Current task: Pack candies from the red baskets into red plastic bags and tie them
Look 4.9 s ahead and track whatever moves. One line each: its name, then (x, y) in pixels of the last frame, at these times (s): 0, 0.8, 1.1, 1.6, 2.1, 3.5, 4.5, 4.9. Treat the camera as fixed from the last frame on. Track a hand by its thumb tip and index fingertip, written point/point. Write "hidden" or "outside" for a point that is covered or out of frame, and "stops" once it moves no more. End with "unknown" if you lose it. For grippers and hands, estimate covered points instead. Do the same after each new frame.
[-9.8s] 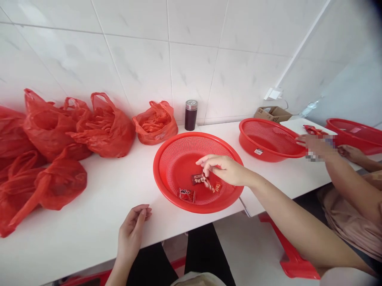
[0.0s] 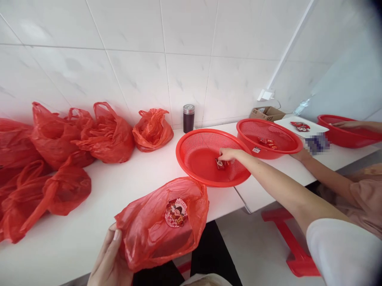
red plastic bag: (164, 222) (155, 221) (151, 226) (132, 216) (157, 213) (157, 213) (150, 207) (154, 206)
handful of red wrapped candies: (221, 163) (163, 221) (163, 220) hidden hidden hidden hidden hidden
left hand: (121, 227)/(125, 217) (117, 220)/(112, 209) (100, 232)/(95, 217) unknown
right hand: (217, 162)/(218, 157) (173, 218)/(168, 206) (201, 206)/(192, 214) (193, 143)/(186, 143) (142, 166)/(132, 180) (153, 173)/(144, 172) (167, 185)/(163, 184) (169, 179)/(169, 181)

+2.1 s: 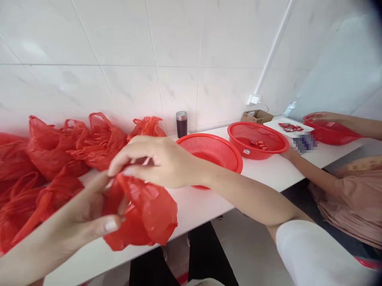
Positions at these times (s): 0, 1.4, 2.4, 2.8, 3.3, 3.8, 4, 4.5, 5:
red plastic bag: (143, 213) (142, 217) (137, 213) (144, 212) (146, 202) (146, 203) (143, 205) (145, 204) (130, 211)
left hand: (107, 208)/(105, 179) (129, 203)/(135, 203) (122, 203)/(128, 204) (121, 207)/(126, 207) (130, 198)/(131, 198) (130, 199)/(131, 199) (130, 200)/(130, 199) (129, 199)/(131, 199) (82, 223)/(86, 228)
right hand: (126, 170)/(116, 181) (142, 177)/(134, 177) (158, 189)/(155, 189) (163, 184)/(163, 186) (163, 180)/(165, 181) (163, 178)/(164, 178) (147, 191)/(157, 176) (155, 188)/(157, 178) (163, 177)/(169, 176)

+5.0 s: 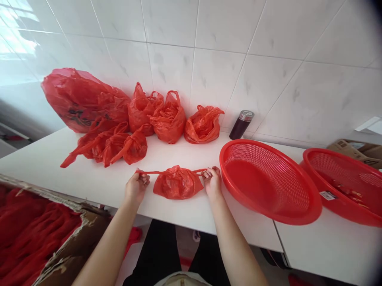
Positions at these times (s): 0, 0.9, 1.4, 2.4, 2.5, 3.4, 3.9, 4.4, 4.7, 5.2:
red plastic bag: (177, 184) (145, 153) (141, 148) (135, 146) stops
red plastic bag: (205, 118) (205, 118) (205, 118) (205, 118) (205, 118) (205, 118) (205, 118) (210, 116) (209, 116) (197, 189)
left hand: (143, 170)/(143, 175) (150, 141)/(149, 144) (162, 155)/(162, 151) (200, 177)/(200, 172) (204, 178)/(204, 174) (200, 187)/(200, 184) (196, 184)/(199, 184) (195, 182)/(199, 185) (190, 175)/(194, 175) (176, 183)/(179, 182)
right hand: (208, 169)/(213, 170) (210, 167)/(209, 166) (208, 167)/(208, 166) (300, 240)/(281, 225) (313, 242)/(290, 228) (237, 250)/(224, 237) (215, 169)/(210, 162) (206, 113)/(205, 111) (210, 118)/(209, 123) (233, 195)/(231, 197)

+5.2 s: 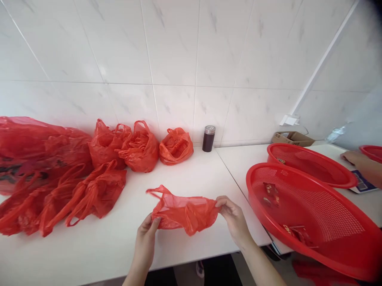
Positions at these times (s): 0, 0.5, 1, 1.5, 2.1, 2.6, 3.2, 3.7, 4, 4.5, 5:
red plastic bag: (185, 213) (197, 222) (193, 211) (203, 213) (189, 223) (197, 226) (204, 267) (201, 246) (200, 235) (197, 229) (198, 230)
red mesh basket: (313, 218) (313, 218) (313, 218) (313, 218) (313, 218) (313, 218) (274, 197) (267, 195) stops
small red wrapped candies: (272, 199) (272, 199) (272, 199) (272, 199) (272, 199) (272, 199) (272, 199) (242, 186) (245, 183) (207, 227) (204, 222)
left hand: (161, 215)/(165, 212) (186, 233)/(188, 223) (176, 219)/(181, 209) (180, 220)/(181, 215) (159, 212)/(157, 207) (170, 219)/(173, 207) (170, 244)/(175, 225) unknown
right hand: (217, 206)/(216, 208) (221, 203)/(223, 206) (219, 215)/(210, 218) (208, 238)/(194, 237) (208, 235)/(202, 223) (219, 248)/(203, 219) (232, 197)/(229, 182) (241, 194)/(238, 186) (243, 186)/(240, 184) (206, 222)/(198, 219) unknown

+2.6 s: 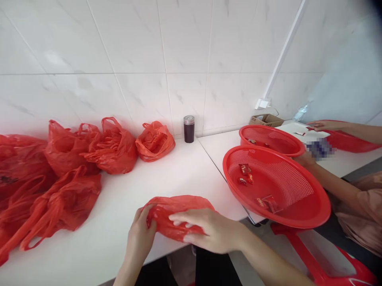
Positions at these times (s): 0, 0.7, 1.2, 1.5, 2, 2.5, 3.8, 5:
red plastic bag: (179, 217) (193, 250) (188, 233) (186, 223) (179, 219) (180, 218) (178, 218) (182, 218)
red mesh basket: (275, 186) (243, 179) stops
small red wrapped candies: (246, 180) (246, 180) (221, 171) (223, 168) (183, 218) (181, 213) stops
red candy packets: (269, 204) (269, 204) (269, 204) (269, 204) (269, 204) hidden (179, 212) (183, 214)
red and white wrapped candy: (245, 169) (245, 169) (245, 169) (245, 169) (245, 169) (245, 169) (245, 169) (220, 160)
left hand: (151, 216)/(154, 203) (151, 240)/(157, 220) unknown
right hand: (193, 236)/(178, 212) (208, 184)/(207, 171) (220, 179)/(218, 172) (222, 172)/(219, 170) (184, 212)/(177, 211) unknown

